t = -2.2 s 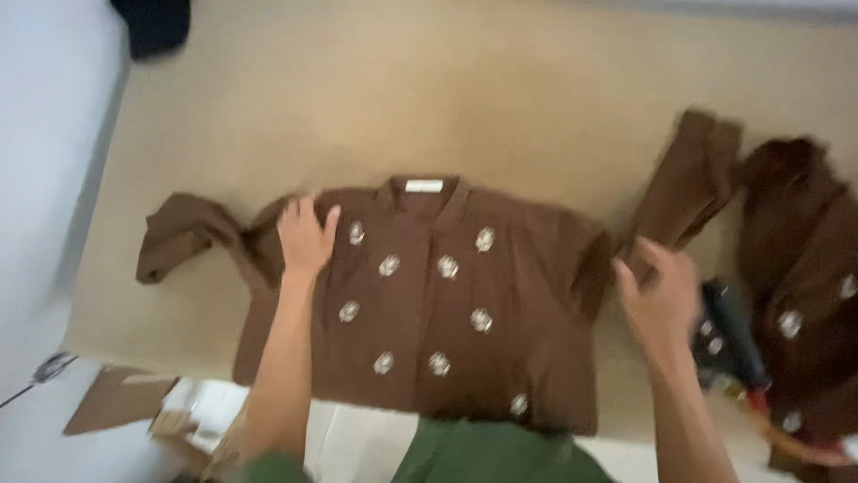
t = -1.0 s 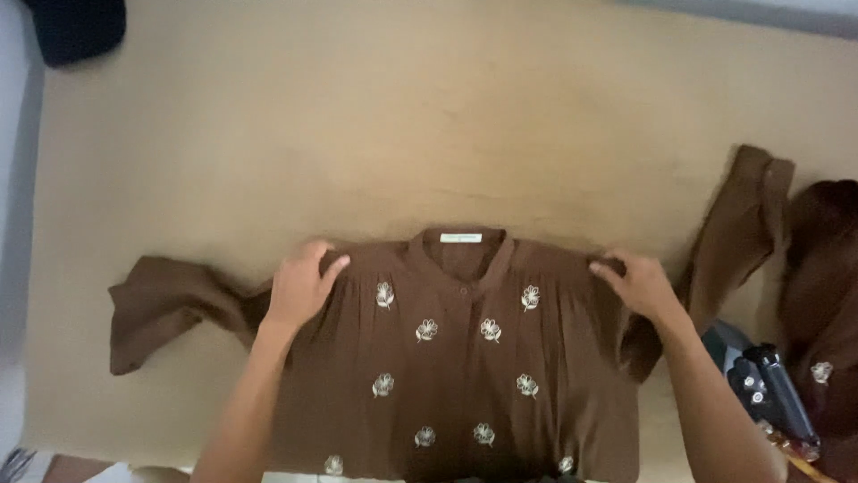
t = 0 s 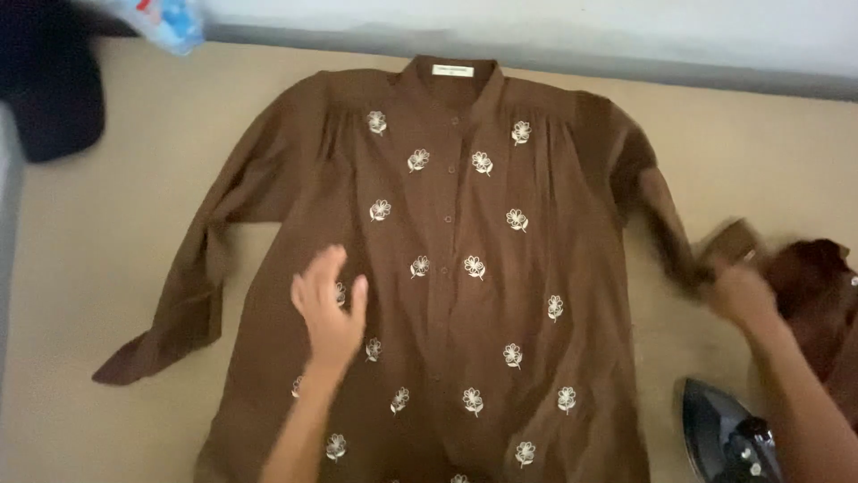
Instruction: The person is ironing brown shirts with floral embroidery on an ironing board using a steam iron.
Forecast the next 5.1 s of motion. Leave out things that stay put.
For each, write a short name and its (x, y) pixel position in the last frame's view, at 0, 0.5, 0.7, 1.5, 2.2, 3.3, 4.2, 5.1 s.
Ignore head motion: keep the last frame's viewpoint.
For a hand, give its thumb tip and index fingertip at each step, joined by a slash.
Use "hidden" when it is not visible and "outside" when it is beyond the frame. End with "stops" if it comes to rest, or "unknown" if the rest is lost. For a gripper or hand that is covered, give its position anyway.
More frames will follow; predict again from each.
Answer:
brown embroidered shirt: (436, 288) (442, 322) (451, 330) (451, 325) (448, 333) (458, 350) (456, 363) (432, 339)
black steam iron: (731, 436) (731, 436) (731, 436) (731, 436) (616, 291) outside outside (729, 477)
left hand: (363, 282)/(347, 254) (536, 445)/(530, 405) (545, 470)/(535, 433) outside/(648, 450) outside/(661, 474) outside outside outside
right hand: (695, 285)/(703, 263) (718, 296)/(701, 297) (613, 452)/(642, 435) (667, 460)/(678, 462) (609, 259)/(635, 241) outside (687, 461)/(704, 435) outside

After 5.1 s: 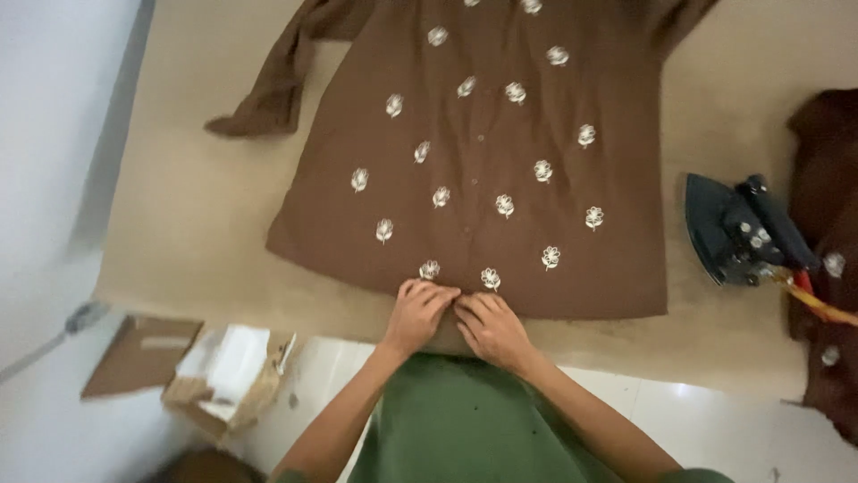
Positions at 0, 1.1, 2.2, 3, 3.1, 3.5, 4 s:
brown embroidered shirt: (480, 127) (469, 128) (457, 130) (402, 60) (450, 83) (465, 101) (466, 99)
black steam iron: (741, 231) (488, 156) (390, 280) (301, 265) (308, 261) (341, 163) (275, 164)
left hand: (449, 301)/(457, 293) (452, 301)/(452, 301) (282, 243)/(270, 237) outside (309, 22)/outside (295, 213)/(300, 215) (264, 259)/(269, 267)
right hand: (458, 326)/(457, 312) (481, 114)/(510, 123) (354, 286)/(392, 265) (255, 288)/(285, 275) (258, 286)/(288, 273) (319, 148)/(350, 155) (236, 180)/(269, 179)

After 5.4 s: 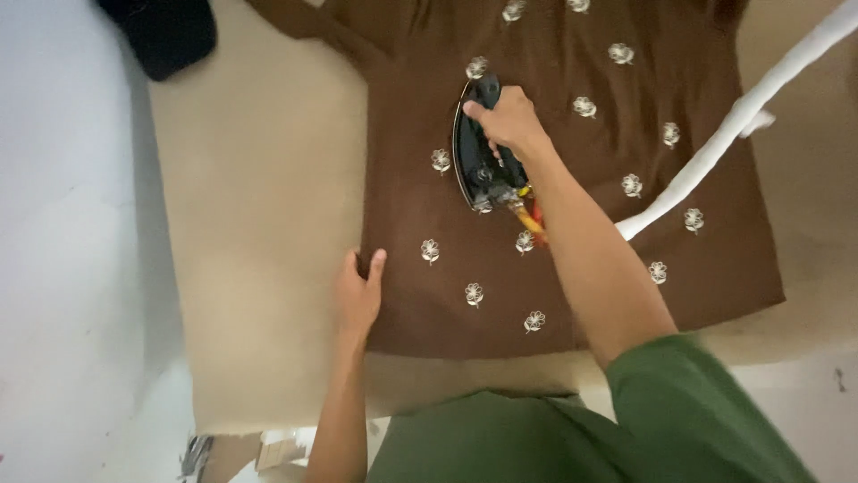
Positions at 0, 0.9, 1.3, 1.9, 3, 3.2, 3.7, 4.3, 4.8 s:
brown embroidered shirt: (563, 141) (567, 144) (587, 142) (568, 150) (530, 339) (514, 345) (557, 448) outside outside
black steam iron: (487, 148) (585, 227) (833, 213) (790, 252) (848, 175) stops
left hand: (376, 255)/(368, 256) (454, 214)/(432, 188) (450, 215)/(425, 192) (681, 324)/(681, 285) (374, 411)/(349, 408) (398, 364)/(376, 342) (489, 372)/(477, 361) outside outside
right hand: (466, 110)/(487, 121) (568, 201)/(577, 201) (823, 178)/(842, 212) (767, 228)/(773, 225) unknown

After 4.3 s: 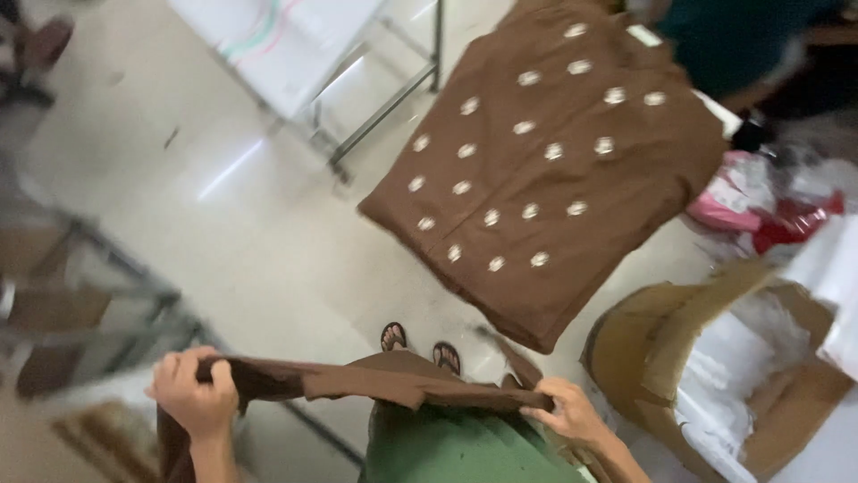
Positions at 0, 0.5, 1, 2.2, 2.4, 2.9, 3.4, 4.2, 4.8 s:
brown embroidered shirt: (375, 382) (554, 150) (551, 130) (472, 210) (472, 210) hidden hidden hidden hidden
left hand: (213, 366)/(216, 353) outside (507, 196)/(517, 169) (322, 445)/(315, 436) (223, 459)/(220, 445) outside outside outside outside
right hand: (523, 404)/(537, 402) (754, 157)/(768, 168) (516, 220)/(530, 193) (486, 369)/(484, 359) (303, 389)/(301, 374) outside outside outside outside

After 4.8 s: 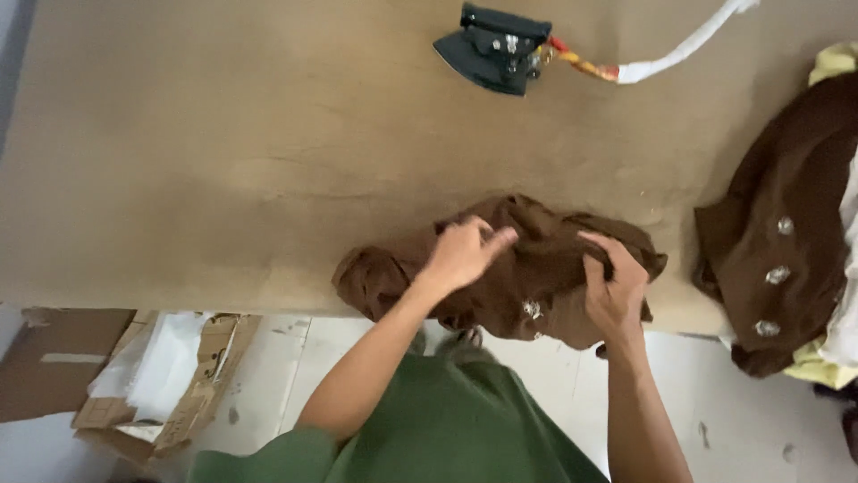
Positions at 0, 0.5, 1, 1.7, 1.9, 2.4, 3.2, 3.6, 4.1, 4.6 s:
black steam iron: (493, 48) (493, 48) (493, 48) (493, 48) (493, 48) (493, 48) (493, 48) (493, 48) (490, 61) (623, 207)
brown embroidered shirt: (516, 275) (482, 336) outside (311, 248) (308, 251) (299, 235) (310, 226) (331, 203) (323, 196) (333, 200)
left hand: (515, 237)/(491, 240) (313, 462)/(313, 423) outside (255, 158)/(221, 169) (235, 136)/(210, 155) (247, 116)/(223, 117) (542, 173)/(531, 136) (618, 183)/(608, 149) (613, 184)/(604, 146) (533, 221)/(540, 192)
right hand: (591, 254)/(581, 234) (506, 442)/(519, 403) (568, 436)/(556, 414) (626, 210)/(622, 224) (601, 211)/(615, 215) (608, 187)/(617, 188) (628, 171)/(632, 187) (630, 161)/(658, 167) (490, 8)/(497, 5) (634, 144)/(651, 169)

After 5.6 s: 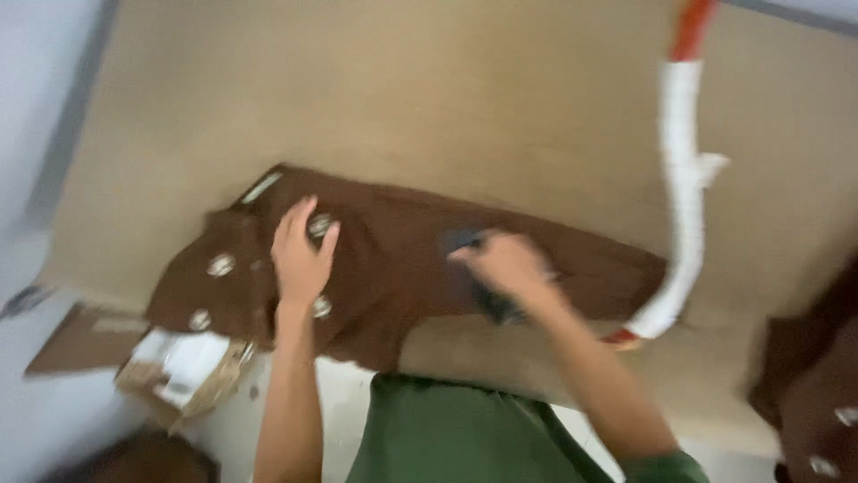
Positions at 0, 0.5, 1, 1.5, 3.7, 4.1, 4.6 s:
black steam iron: (489, 275) (431, 250) (326, 159) (441, 301) (745, 211) stops
brown embroidered shirt: (349, 268) (341, 268) (295, 240) (336, 258) outside (650, 469) (669, 478)
left hand: (335, 226)/(315, 199) (296, 162)/(297, 178) (262, 141)/(251, 127) (372, 180)/(365, 140) outside/(704, 437) (565, 439)/(568, 420) outside/(540, 456)
right hand: (461, 249)/(484, 251) (401, 244)/(442, 231) (296, 177)/(330, 163) (419, 319)/(449, 299) outside (760, 439)/(746, 441) outside

